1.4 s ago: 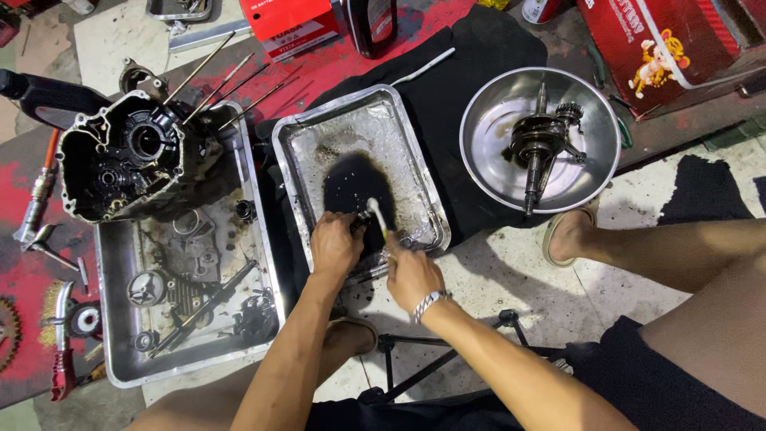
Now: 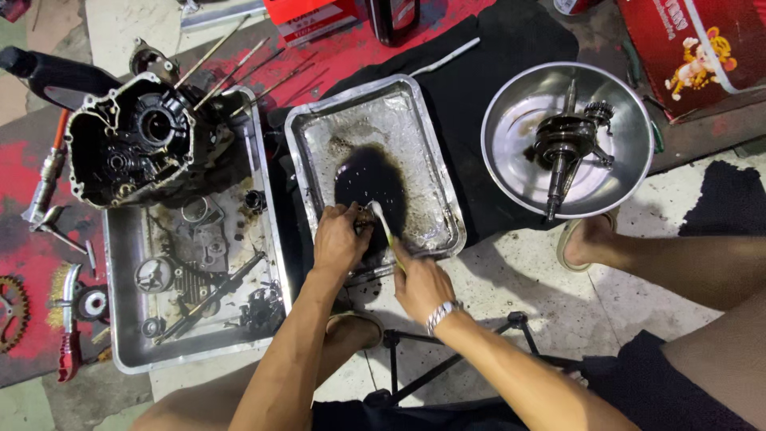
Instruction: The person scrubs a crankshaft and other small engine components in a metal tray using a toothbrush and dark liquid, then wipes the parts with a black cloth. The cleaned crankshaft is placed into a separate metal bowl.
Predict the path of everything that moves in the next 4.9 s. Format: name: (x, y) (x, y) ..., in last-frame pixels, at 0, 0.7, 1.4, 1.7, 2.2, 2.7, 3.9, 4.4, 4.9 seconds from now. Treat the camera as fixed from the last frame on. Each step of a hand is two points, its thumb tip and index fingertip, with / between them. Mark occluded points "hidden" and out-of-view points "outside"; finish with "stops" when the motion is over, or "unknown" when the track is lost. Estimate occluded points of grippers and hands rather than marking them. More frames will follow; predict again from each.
green and white toothbrush: (391, 241) (392, 251) (401, 248) (397, 243) (398, 244) (395, 237) (401, 246) (399, 240) (416, 234)
left hand: (368, 228)/(355, 202) (369, 236)/(356, 211) (367, 221)/(364, 209) (371, 209)/(370, 198) (370, 208)/(369, 198) (369, 208)/(368, 196) (368, 208)/(367, 196) (369, 207)/(368, 197) (367, 222)/(360, 214)
right hand: (396, 265)/(394, 236) (404, 284)/(400, 248) (412, 281)/(409, 246) (403, 277)/(404, 243) (405, 275)/(404, 242) (402, 269)/(399, 233) (413, 280)/(409, 245) (408, 272)/(403, 237) (423, 262)/(424, 231)

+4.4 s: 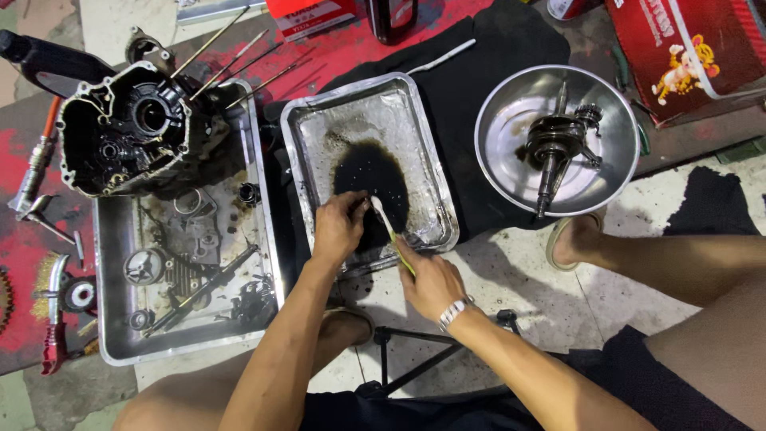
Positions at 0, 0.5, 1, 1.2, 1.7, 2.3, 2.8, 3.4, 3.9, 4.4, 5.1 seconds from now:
green and white toothbrush: (394, 237) (411, 232) (396, 235) (394, 235) (394, 235) (399, 234) (392, 239) (403, 237) (403, 242) (401, 245) (388, 246)
small oily metal engine part: (361, 205) (362, 215) (364, 207) (365, 207) (364, 209) (368, 208) (363, 212) (365, 220) stops
left hand: (365, 204)/(365, 194) (363, 218)/(357, 210) (364, 215)/(359, 209) (364, 214)/(361, 209) (363, 215)/(360, 210) (363, 215)/(360, 210) (363, 215)/(358, 212) (357, 232)/(352, 222) (359, 236)/(350, 227) (359, 241)/(351, 217) (364, 242)/(354, 222)
right hand: (402, 269)/(399, 234) (417, 259)/(418, 229) (403, 260)/(403, 236) (401, 259)/(399, 233) (404, 259)/(402, 236) (404, 258)/(404, 232) (400, 262)/(398, 237) (409, 262)/(410, 237) (409, 265)/(408, 242) (407, 269)/(407, 245) (396, 272)/(396, 247)

